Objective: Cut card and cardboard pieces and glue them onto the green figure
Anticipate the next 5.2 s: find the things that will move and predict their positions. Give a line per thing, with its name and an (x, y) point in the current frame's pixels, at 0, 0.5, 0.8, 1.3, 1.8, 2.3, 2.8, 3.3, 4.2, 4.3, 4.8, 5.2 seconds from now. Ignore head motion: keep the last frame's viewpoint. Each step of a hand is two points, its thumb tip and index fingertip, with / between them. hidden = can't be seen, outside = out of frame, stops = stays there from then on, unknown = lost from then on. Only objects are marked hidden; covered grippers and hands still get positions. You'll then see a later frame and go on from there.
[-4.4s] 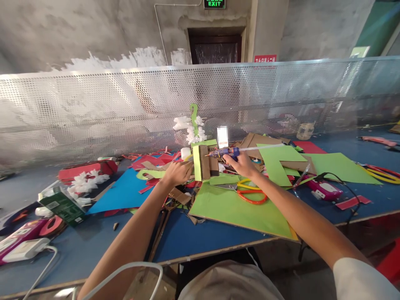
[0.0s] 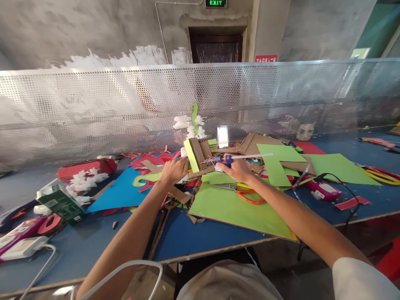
blue hot glue gun: (224, 160) (225, 160) (226, 157) (225, 158) (228, 158) (224, 162) (229, 155) (236, 149) (229, 155) (231, 152) (227, 156) (228, 156)
green hooked figure with cardboard base: (198, 154) (196, 154) (196, 154) (196, 153) (195, 152) (196, 153) (202, 156) (207, 159) (202, 158) (204, 158) (202, 158) (201, 157)
left hand: (188, 161)/(186, 165) (186, 161)/(184, 165) (186, 161)/(184, 165) (185, 160)/(184, 165) (184, 160)/(183, 164) (185, 160)/(184, 164) (191, 162)/(190, 163) (194, 164)/(194, 163) (191, 163)/(189, 165) stops
right hand: (217, 163)/(225, 167) (218, 164)/(224, 167) (220, 161)/(228, 166) (218, 162)/(225, 166) (220, 163)/(226, 166) (218, 163)/(227, 164) (221, 157)/(228, 159) (228, 150)/(230, 151) (222, 159)/(227, 162) (223, 155)/(229, 160) (220, 161)/(227, 166) (221, 161)/(225, 166)

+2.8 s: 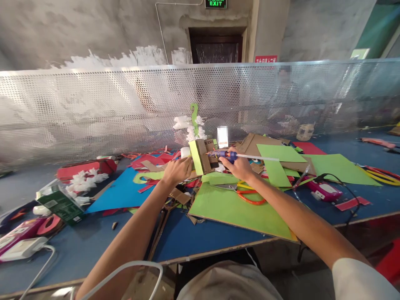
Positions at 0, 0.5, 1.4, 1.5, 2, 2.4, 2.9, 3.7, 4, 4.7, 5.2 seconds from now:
blue hot glue gun: (229, 155) (236, 149) (230, 155) (232, 152) (228, 156) (229, 156) (236, 149) (237, 149) (235, 150) (231, 153) (228, 161)
right hand: (221, 158)/(229, 159) (228, 150)/(230, 151) (222, 159)/(227, 163) (223, 155)/(229, 161) (220, 161)/(227, 166) (221, 161)/(225, 166) (227, 150)/(232, 160) (228, 151)/(228, 158) (226, 152)/(232, 162) (222, 157)/(230, 164) (222, 166)/(228, 172)

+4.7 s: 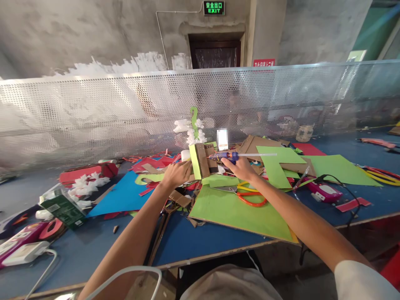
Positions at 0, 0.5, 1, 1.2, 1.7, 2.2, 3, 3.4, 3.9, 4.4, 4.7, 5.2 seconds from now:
blue hot glue gun: (229, 156) (226, 163) (236, 152) (235, 157) (231, 163) (230, 166) (230, 166) (230, 166) hidden hidden hidden hidden
green hooked figure with cardboard base: (202, 161) (197, 157) (194, 155) (193, 155) (194, 156) (196, 157) (196, 157) (201, 160) stops
green card strip: (222, 180) (222, 180) (222, 180) (222, 180) (222, 180) (215, 178) (228, 161) (222, 159) (205, 159) (202, 161) stops
left hand: (190, 166)/(189, 167) (186, 165)/(184, 168) (183, 163)/(182, 168) (183, 163)/(181, 168) (183, 164)/(182, 168) (185, 164)/(184, 169) (185, 164)/(184, 169) (189, 166)/(188, 170) (191, 167)/(190, 170) stops
right hand: (222, 159)/(230, 167) (221, 169)/(228, 174) (232, 165)/(236, 162) (236, 166)/(239, 163) (230, 171)/(234, 166) (221, 187)/(222, 184) (229, 164)/(233, 166) (222, 160)/(221, 155) (206, 163)/(199, 146) (206, 165)/(198, 140) stops

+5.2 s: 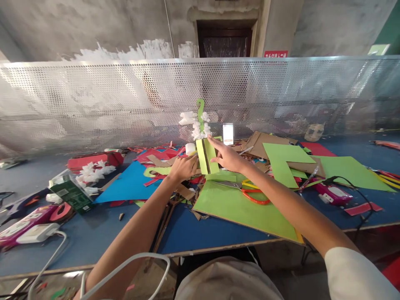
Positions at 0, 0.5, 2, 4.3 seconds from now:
green card strip: (211, 155) (212, 155) (202, 149) (202, 152)
left hand: (197, 160)/(196, 162) (197, 160)/(197, 162) (192, 157)/(191, 164) (189, 165)/(187, 168)
right hand: (211, 159)/(206, 134) (211, 160)/(205, 133) (213, 179)/(203, 161) (218, 164)/(211, 160)

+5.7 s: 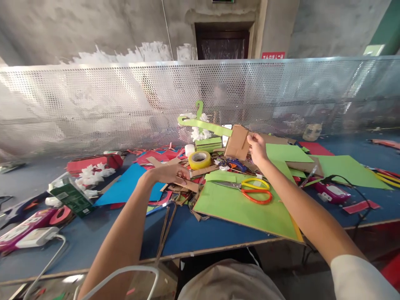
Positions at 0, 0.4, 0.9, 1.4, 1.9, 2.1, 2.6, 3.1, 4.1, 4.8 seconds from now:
green hooked figure with cardboard base: (236, 142) (234, 149) (220, 157) stops
brown cardboard strip: (184, 182) (192, 164) (208, 160) (208, 158) (208, 159) (210, 160) (211, 160) (211, 160) (212, 157) (210, 157)
left hand: (186, 183)/(187, 182) (193, 162)/(197, 150) (209, 157)/(205, 154) (214, 159)/(204, 161) (215, 159)/(207, 158) (213, 159)/(207, 158) (214, 160)/(210, 158) (215, 160)/(208, 158) (213, 157)/(211, 148) (211, 155)/(207, 147)
right hand: (246, 136)/(250, 139) (240, 140)/(245, 143) (228, 147)/(231, 148) (227, 148)/(229, 149) stops

